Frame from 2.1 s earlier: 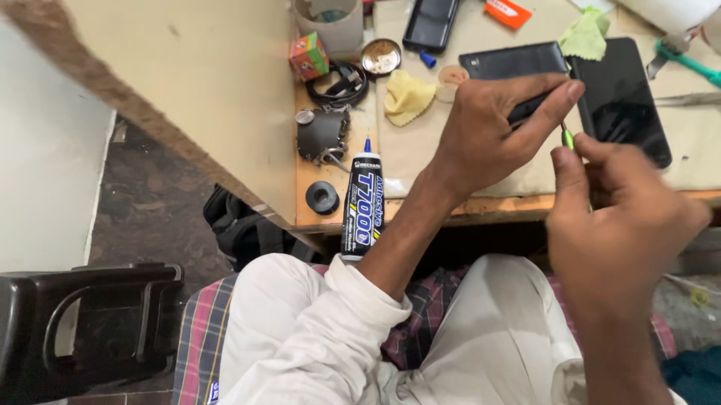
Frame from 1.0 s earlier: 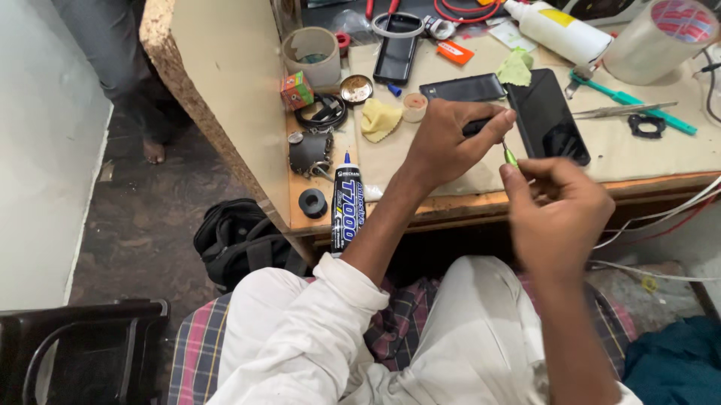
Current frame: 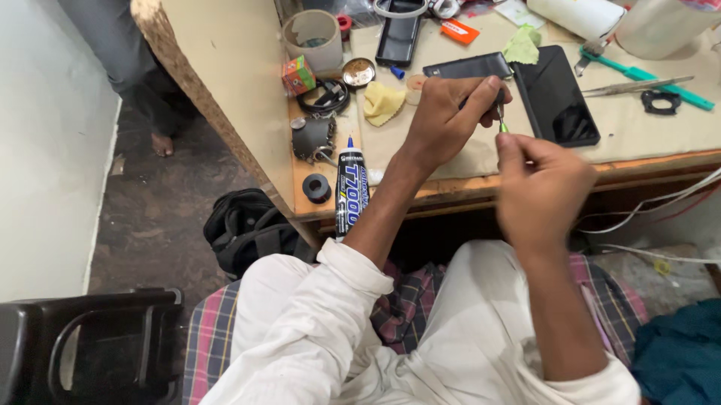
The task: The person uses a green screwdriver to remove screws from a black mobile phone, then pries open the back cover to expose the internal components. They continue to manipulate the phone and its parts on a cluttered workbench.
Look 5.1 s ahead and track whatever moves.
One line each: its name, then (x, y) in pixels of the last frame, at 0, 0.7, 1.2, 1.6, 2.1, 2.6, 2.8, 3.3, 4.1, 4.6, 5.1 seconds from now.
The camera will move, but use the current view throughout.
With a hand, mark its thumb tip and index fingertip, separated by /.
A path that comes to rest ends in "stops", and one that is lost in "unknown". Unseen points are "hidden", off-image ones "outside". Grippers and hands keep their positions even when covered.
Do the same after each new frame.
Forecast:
black mobile phone with open back: (482, 107) (459, 106) (466, 104) (478, 148) (477, 154) (474, 142) (471, 141) (467, 142) (470, 123) (469, 134) (455, 155)
green screwdriver: (506, 139) (500, 156) (523, 151) (486, 117) (503, 132) stops
left hand: (493, 79)/(504, 101) (473, 58)/(494, 87) (495, 111)/(497, 96) (502, 159)/(509, 135) (498, 169)/(505, 127) (483, 166)/(486, 105) (468, 158)/(475, 117) (459, 150)/(467, 119) (467, 142)/(470, 107) (462, 152)/(470, 119) (449, 170)/(454, 141)
right hand: (506, 131)/(505, 141) (511, 120)/(481, 132) (519, 131)/(514, 124) (504, 136)/(497, 114) (506, 145)/(507, 115) (482, 151)/(488, 123) (477, 149)/(483, 118) (471, 144)/(476, 118) (475, 134)/(484, 100) (473, 147)/(479, 114) (464, 163)/(466, 139)

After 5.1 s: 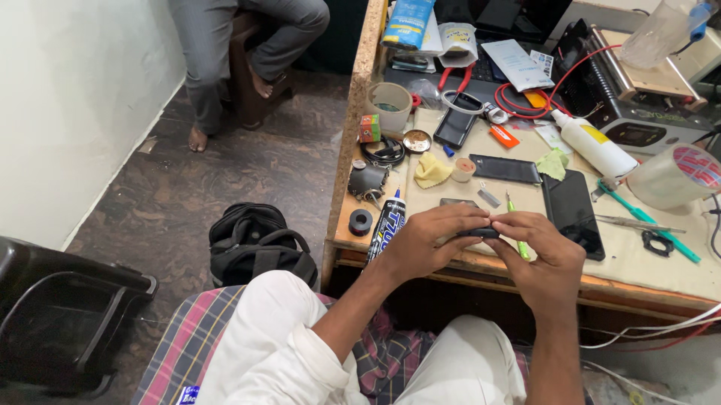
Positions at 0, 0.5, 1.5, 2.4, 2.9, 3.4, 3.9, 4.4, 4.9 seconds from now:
black mobile phone with open back: (479, 233) (479, 217) (459, 206) (459, 206) (459, 206) (459, 206) (459, 206) (459, 206) (512, 165)
black phone battery: hidden hidden outside outside outside (531, 152) (508, 139) stops
left hand: (476, 243)/(487, 220) (479, 229)/(483, 201) outside (170, 349)/(172, 349) (219, 337)/(218, 336) (217, 303)/(217, 304) (197, 361)/(194, 361) (475, 244)/(472, 219) (526, 191)/(509, 135)
right hand: (489, 241)/(497, 222) (493, 228)/(503, 207) (549, 251)/(559, 241) outside/(507, 404) outside (528, 160)/(526, 153) (584, 168)/(576, 155) (580, 221)/(576, 210) (544, 201)/(535, 179)

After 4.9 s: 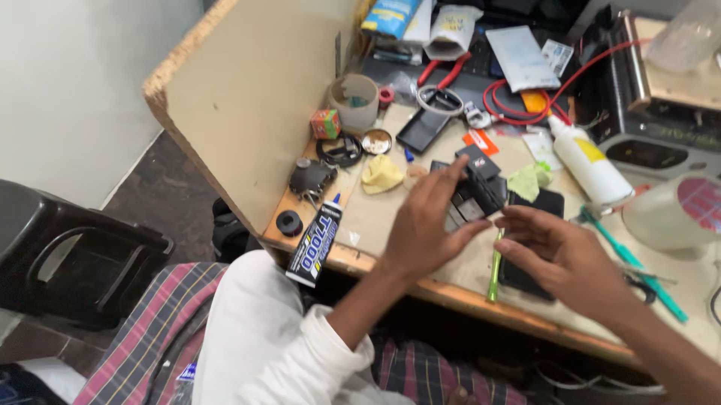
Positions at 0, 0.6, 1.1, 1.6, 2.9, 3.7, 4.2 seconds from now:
black mobile phone with open back: (471, 196) (479, 249) (484, 254) (421, 222) (411, 227) (416, 227) (419, 229)
green screwdriver: (497, 263) (497, 263) (497, 263) (497, 263) (531, 224) (442, 209) (435, 213)
left hand: (481, 229)/(464, 162) (468, 258)/(464, 230) (478, 255)/(471, 234) (399, 203)/(395, 195) (354, 199)/(390, 198) (364, 196)/(397, 195) (369, 200)/(399, 203)
right hand: (500, 244)/(502, 214) (492, 262)/(490, 226) (495, 265)/(490, 228) (521, 242)/(522, 227) (541, 241)/(534, 226) (441, 203)/(446, 197) (412, 227)/(432, 210)

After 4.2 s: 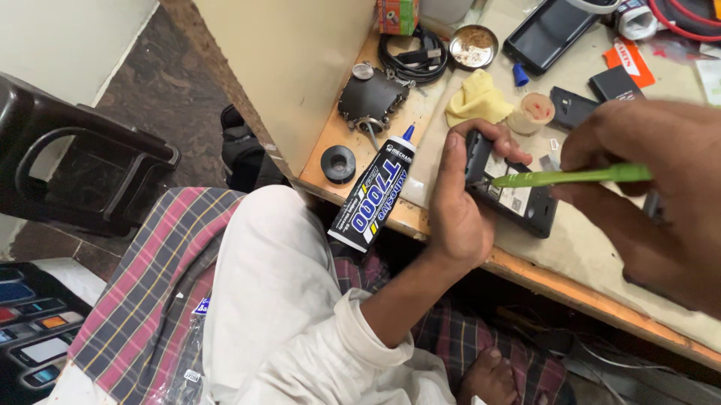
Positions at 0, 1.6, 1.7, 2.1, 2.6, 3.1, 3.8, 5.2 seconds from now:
black mobile phone with open back: (509, 187) (504, 194) (517, 201) (524, 206) stops
green screwdriver: (569, 177) (660, 193) (675, 179) (678, 183) (672, 202) (643, 183) (622, 194) (618, 187)
left hand: (448, 138)/(491, 147) (493, 154)/(502, 145) (540, 176)/(522, 149) (559, 181)/(540, 163) (495, 130)/(523, 141) (480, 128)/(517, 148) (469, 127)/(528, 134) (476, 133)/(525, 148)
right hand: (530, 194)/(561, 170) (688, 202)/(694, 195) (695, 198)/(700, 192) (702, 193)/(701, 184) (665, 202)/(660, 200) (624, 192)/(628, 179) (615, 194)/(635, 238) (606, 193)/(635, 221)

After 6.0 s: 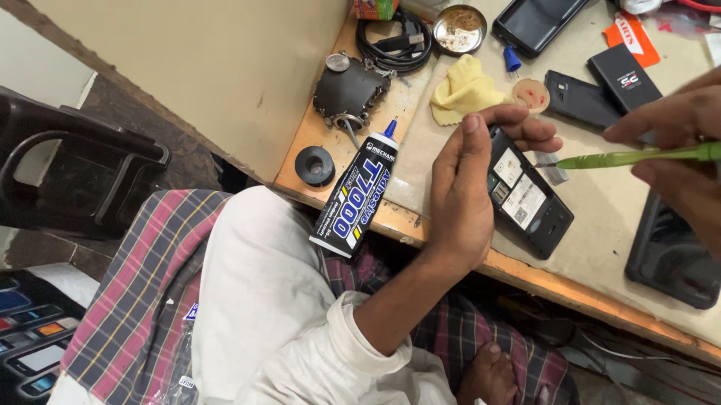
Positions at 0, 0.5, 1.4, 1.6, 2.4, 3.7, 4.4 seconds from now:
green screwdriver: (636, 158) (632, 159) (646, 140) (668, 133) (614, 208) (586, 229) (619, 216)
left hand: (471, 123)/(524, 124) (466, 120)/(522, 124) (532, 148)/(526, 145) (521, 136)/(522, 131) (494, 128)/(522, 130) (492, 131)/(515, 130) (499, 127)/(521, 125)
right hand: (624, 159)/(627, 128) (635, 156)/(633, 139) (674, 135)/(670, 118) (674, 146)/(670, 129) (609, 208)/(607, 194) (580, 244)/(612, 260) (622, 209)/(612, 191)

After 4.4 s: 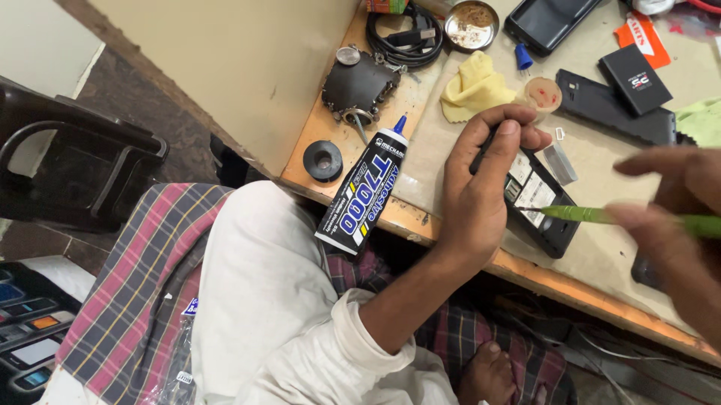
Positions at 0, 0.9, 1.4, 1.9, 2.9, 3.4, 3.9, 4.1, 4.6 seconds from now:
black mobile phone with open back: (530, 196) (525, 197) (525, 203) (516, 191) (507, 194) stops
green screwdriver: (625, 218) (627, 194) (642, 169) (643, 236) (617, 263) (618, 268) (605, 274) (605, 272) (600, 265)
left hand: (508, 126)/(531, 125) (509, 135)/(526, 129) (541, 159)/(534, 147) (490, 128)/(503, 109) (484, 135)/(491, 127) stops
right hand: (629, 211)/(619, 193) (659, 207)/(660, 200) (658, 187)/(660, 169) (656, 239)/(654, 233) (598, 259)/(609, 261) (600, 250)/(608, 268) (586, 271)/(601, 280) (585, 280)/(598, 279) (590, 266)/(612, 281)

